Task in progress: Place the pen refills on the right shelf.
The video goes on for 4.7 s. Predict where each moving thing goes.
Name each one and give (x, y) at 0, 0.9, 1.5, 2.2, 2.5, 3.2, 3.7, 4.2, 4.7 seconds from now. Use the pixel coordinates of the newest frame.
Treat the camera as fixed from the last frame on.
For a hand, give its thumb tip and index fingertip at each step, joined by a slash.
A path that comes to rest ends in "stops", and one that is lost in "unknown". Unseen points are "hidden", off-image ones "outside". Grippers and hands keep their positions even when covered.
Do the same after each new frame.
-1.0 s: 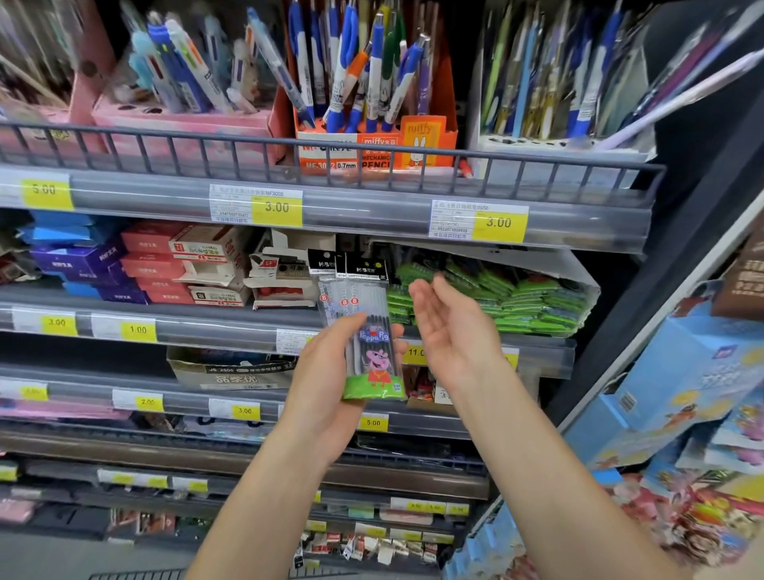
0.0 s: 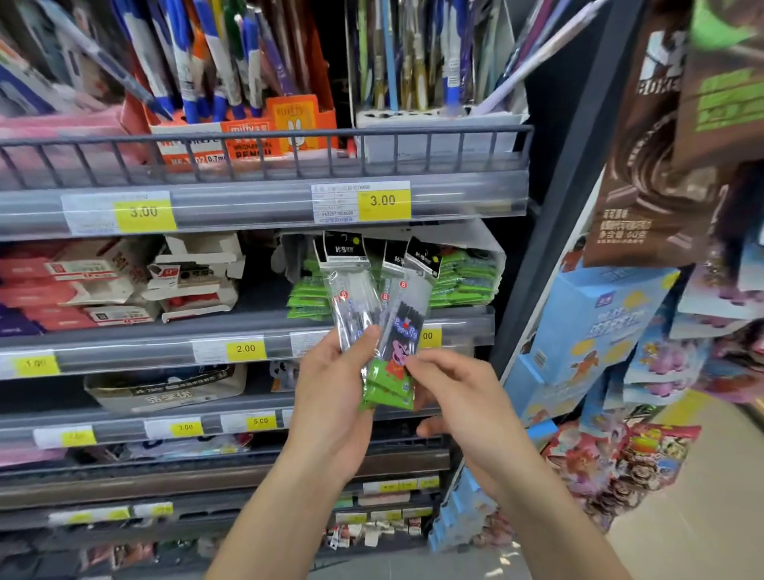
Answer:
Peppa Pig pen refill pack: (402, 325) (437, 279) (428, 267) hidden hidden hidden hidden hidden hidden
bunch of Peppa Pig pen refill packs: (355, 309) (339, 313) (347, 316) (349, 315) (365, 307) (372, 280) (375, 272) (379, 274) (371, 263)
left hand: (376, 329)/(391, 324) (348, 319)/(362, 303) (342, 311)/(366, 304) (340, 310)/(379, 307) (340, 289)/(377, 309) (345, 283)/(351, 227) (347, 289)/(347, 229) (350, 295)/(333, 259) (375, 272)/(358, 235)
right hand: (406, 357)/(388, 369) (449, 284)/(446, 290) (426, 275)/(441, 267) (379, 346)/(363, 329) (389, 329)/(367, 336) (393, 290)/(389, 305) (405, 276)/(393, 285) (398, 278)/(387, 275) (425, 266)/(433, 253)

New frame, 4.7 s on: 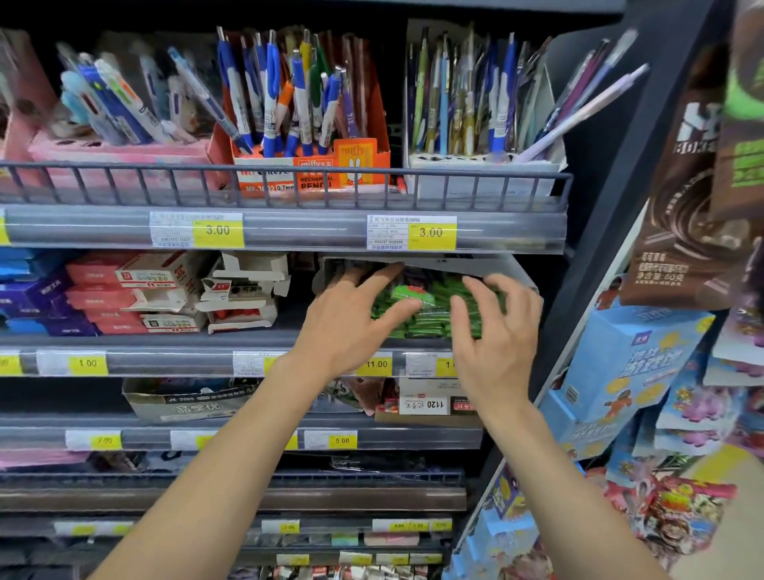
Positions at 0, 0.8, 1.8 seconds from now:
left hand: (418, 298)/(399, 263) (401, 283)/(393, 267) (371, 348)/(367, 288)

